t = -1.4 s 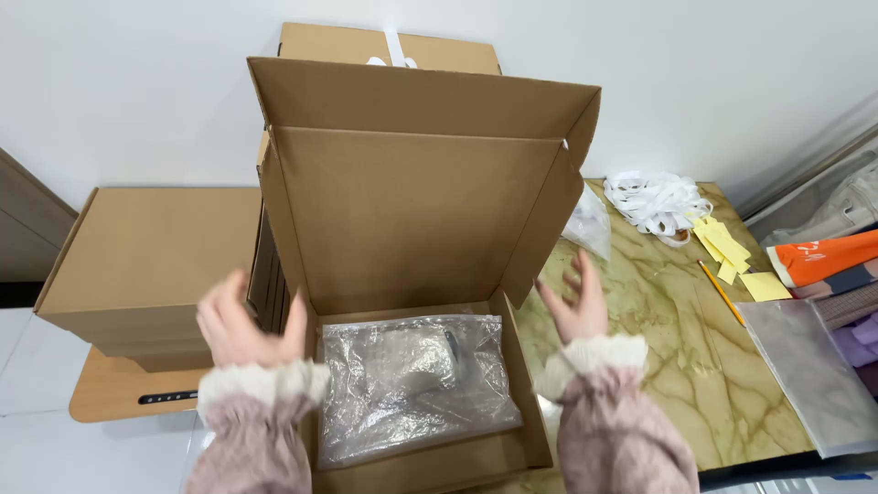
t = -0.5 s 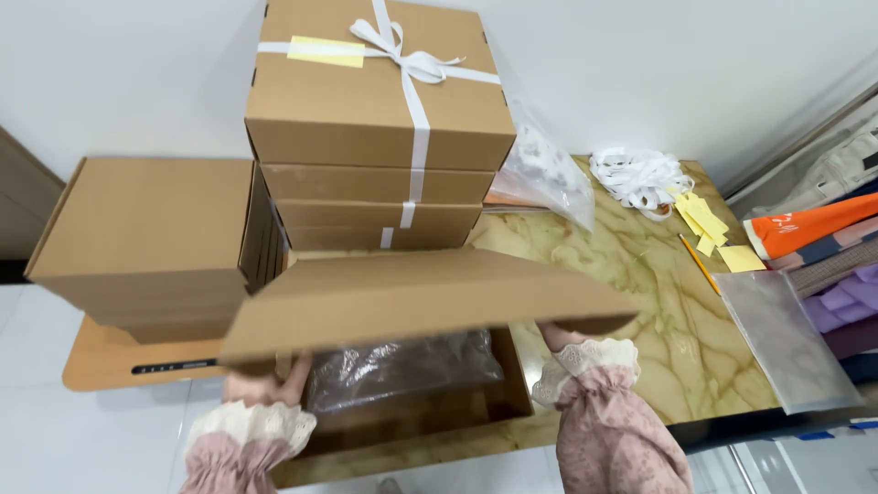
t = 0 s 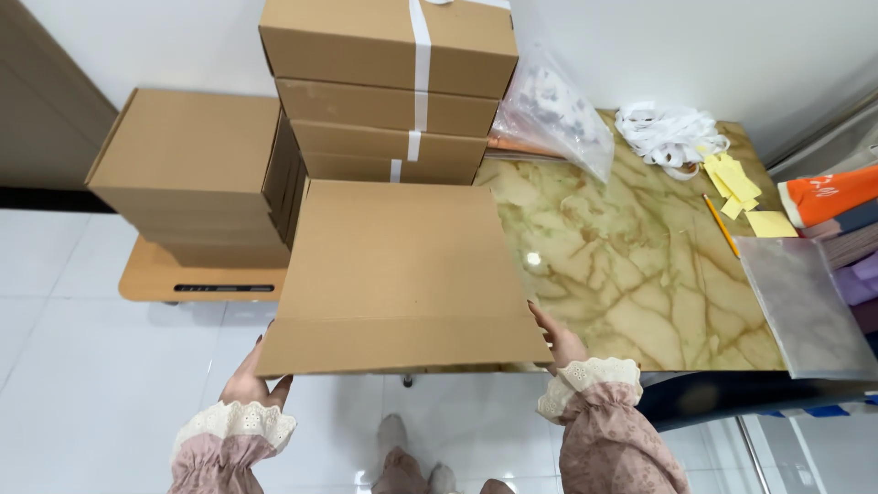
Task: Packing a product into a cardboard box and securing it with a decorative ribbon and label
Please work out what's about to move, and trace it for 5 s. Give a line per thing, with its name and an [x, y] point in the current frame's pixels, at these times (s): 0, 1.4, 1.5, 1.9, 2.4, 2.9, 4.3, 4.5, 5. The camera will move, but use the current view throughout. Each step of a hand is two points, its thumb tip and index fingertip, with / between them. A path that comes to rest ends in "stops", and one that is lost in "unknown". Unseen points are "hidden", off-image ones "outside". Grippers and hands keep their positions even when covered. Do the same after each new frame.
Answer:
brown cardboard mailer box: [402, 279] [421, 257] [422, 237] [418, 211] [414, 258] [409, 273] [400, 284] [391, 281] [338, 269]
left hand: [285, 378]/[270, 330] [230, 211]/[223, 200] [233, 175]/[227, 180] [266, 164]/[239, 165] [272, 259]/[239, 229] [333, 309]/[295, 279] [403, 265]/[382, 229] [417, 253]/[397, 217] [541, 275]/[521, 239]
right hand: [538, 361]/[531, 302] [579, 207]/[563, 206] [573, 166]/[559, 179] [509, 183]/[538, 174] [517, 272]/[553, 230] [474, 292]/[512, 273] [424, 262]/[445, 233] [439, 255]/[463, 227] [570, 285]/[587, 254]

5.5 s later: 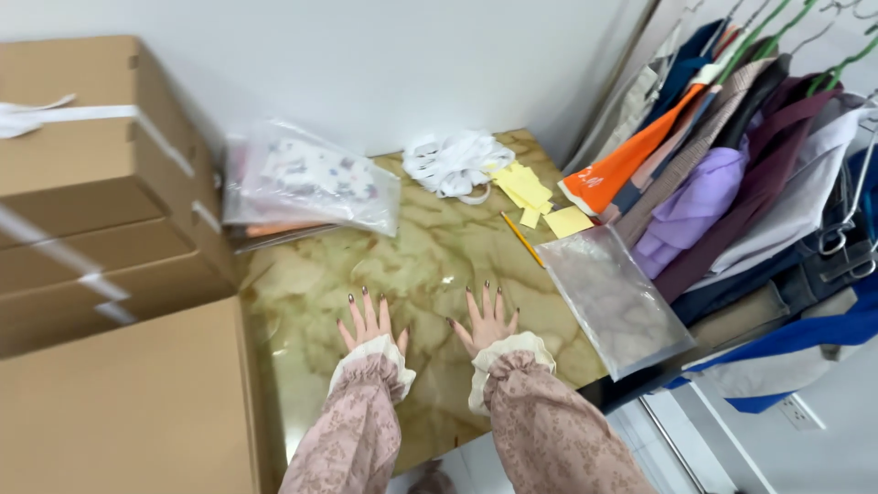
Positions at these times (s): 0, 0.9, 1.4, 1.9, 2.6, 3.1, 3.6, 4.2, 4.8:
white ribbon strip: hidden hidden hidden [457, 162] [473, 154] [450, 236] [437, 243] [438, 247] [419, 253]
left hand: [406, 334]/[383, 302] [439, 278]/[414, 254] [437, 265]/[411, 242] [437, 267]/[411, 243] [419, 239]/[420, 250] [451, 233]/[454, 235] [445, 269]/[450, 282] [439, 250]/[456, 265] [437, 287]/[436, 308]
right hand: [454, 323]/[467, 293] [474, 201]/[477, 188] [456, 167]/[446, 154] [455, 165]/[456, 166] [485, 160]/[483, 162] [469, 268]/[471, 275] [431, 212]/[419, 223] [425, 304]/[430, 318] [424, 216]/[408, 232]

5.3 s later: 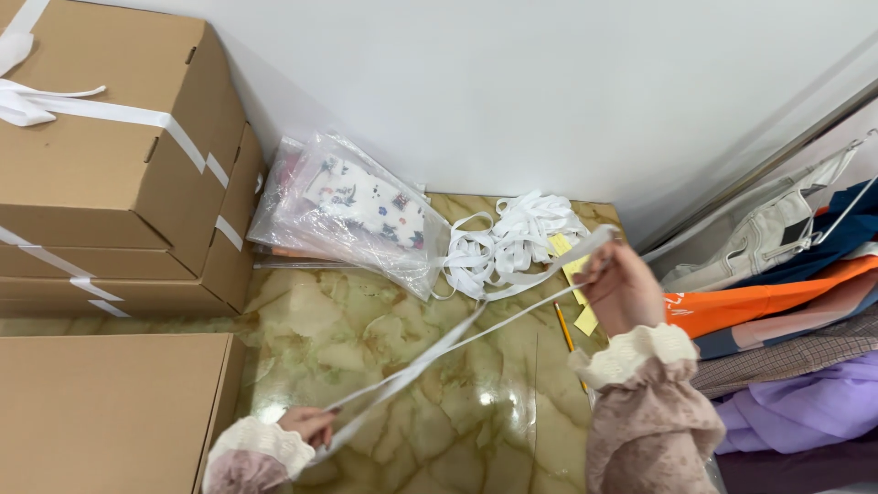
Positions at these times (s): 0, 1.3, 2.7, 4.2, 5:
brown cardboard mailer box: [115, 414] [115, 414] [115, 414] [316, 435] [309, 446]
white ribbon strip: [446, 343] [384, 384] [268, 421] [326, 428] [297, 419]
left hand: [340, 420]/[329, 445] [375, 400]/[377, 420] [14, 493]/outside [205, 440]/[194, 464] [253, 446]/[233, 392]
right hand: [619, 243]/[606, 257] [396, 406]/[388, 390] [411, 372]/[416, 386] [441, 397]/[444, 407] [350, 409]/[357, 422]

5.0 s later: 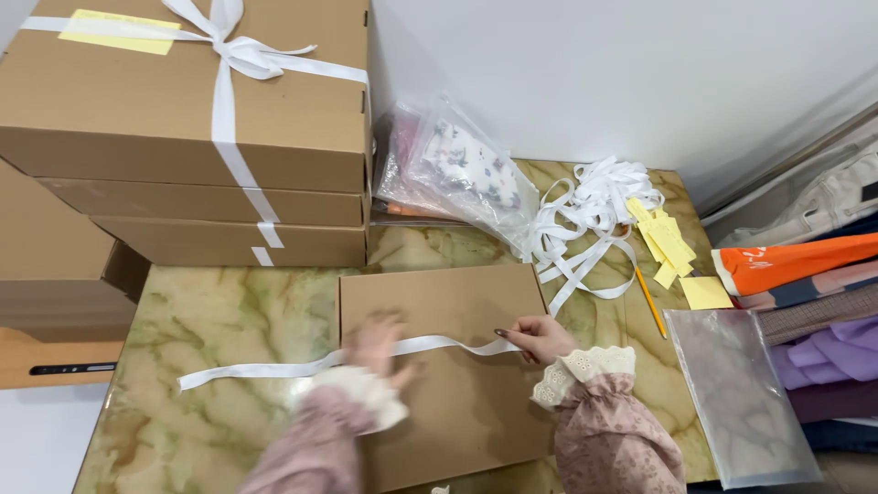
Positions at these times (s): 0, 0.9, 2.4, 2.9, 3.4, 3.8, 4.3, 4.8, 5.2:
white ribbon strip: [460, 344] [467, 355] [414, 356] [429, 356] [443, 356] stops
left hand: [423, 368]/[406, 321] [421, 362]/[417, 369] [354, 350]/[345, 368] [332, 362]/[327, 375] [316, 361]/[308, 377] [314, 365]/[302, 383] [330, 369]/[325, 380] [332, 365]/[320, 365] [335, 362]/[335, 376]
right hand: [503, 336]/[510, 347] [521, 368]/[513, 353] [467, 354]/[455, 360] [510, 350]/[510, 355] [559, 355]/[558, 354] [572, 343]/[571, 346] [563, 337]/[565, 336] [554, 339]/[564, 322] [555, 339]/[555, 338]

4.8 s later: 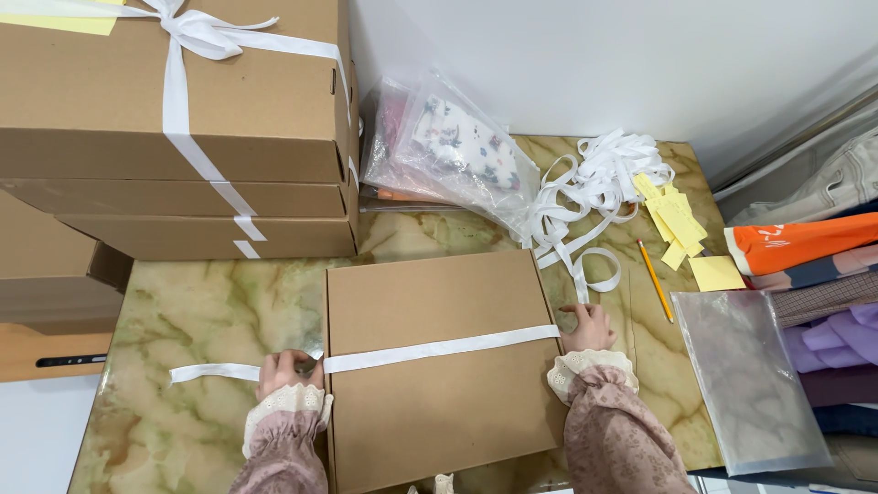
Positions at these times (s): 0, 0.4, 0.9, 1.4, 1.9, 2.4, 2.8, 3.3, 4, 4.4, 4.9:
brown cardboard mailer box: [442, 368] [441, 367] [440, 367] [440, 364] [441, 359] [442, 337] [458, 335] [458, 396] [446, 379] [437, 382] [437, 382]
white ribbon strip: [442, 349] [442, 346] [442, 347] [441, 344] [442, 340] [446, 345] [224, 352] [245, 348] [266, 341] [317, 357] [329, 377]
left hand: [320, 362]/[308, 362] [322, 360]/[323, 374] [318, 358]/[329, 378] [333, 382]/[323, 342] [346, 360]/[336, 312] [297, 331]/[315, 347] [225, 361]/[256, 315] [282, 421]/[260, 368] [319, 409]/[288, 380] [322, 381]/[298, 360] [359, 374]/[353, 354]
right hand: [553, 328]/[563, 310] [554, 328]/[555, 327] [557, 314]/[568, 340] [545, 294]/[562, 316] [520, 279]/[542, 296] [580, 279]/[573, 281] [571, 425]/[565, 405] [631, 360]/[622, 306] [573, 355]/[595, 341] [575, 342]/[585, 330] [541, 328]/[538, 306]

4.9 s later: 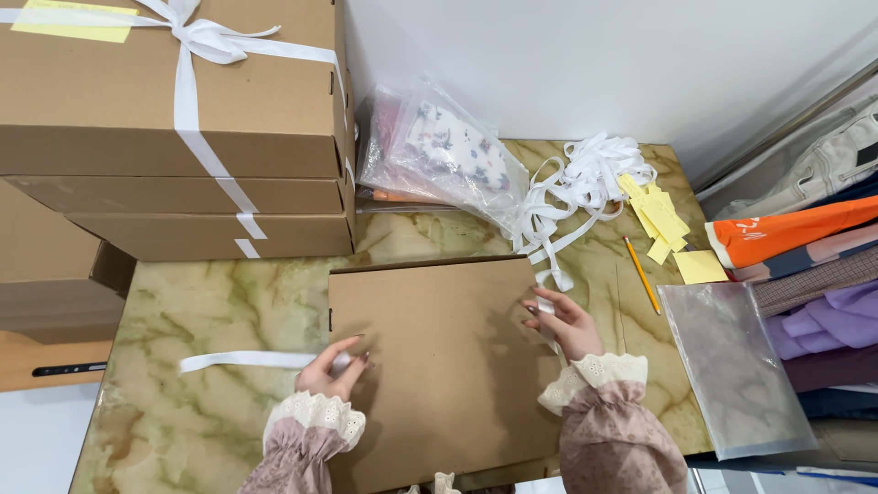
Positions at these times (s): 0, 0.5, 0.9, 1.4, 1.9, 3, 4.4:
white ribbon strip: [336, 361] [427, 299] [420, 298] [426, 289] [466, 249] [419, 323] [408, 327]
left hand: [365, 358]/[358, 340] [398, 315]/[406, 302] [376, 296]/[390, 273] [412, 274]/[442, 256] [477, 264]/[504, 234] [382, 328]/[385, 324] [268, 459]/[261, 478]
right hand: [536, 313]/[534, 293] [426, 320]/[409, 290] [391, 365]/[370, 326] [354, 381]/[354, 331] [390, 337]/[389, 345] [424, 340]/[411, 376] [538, 197]/[515, 232]

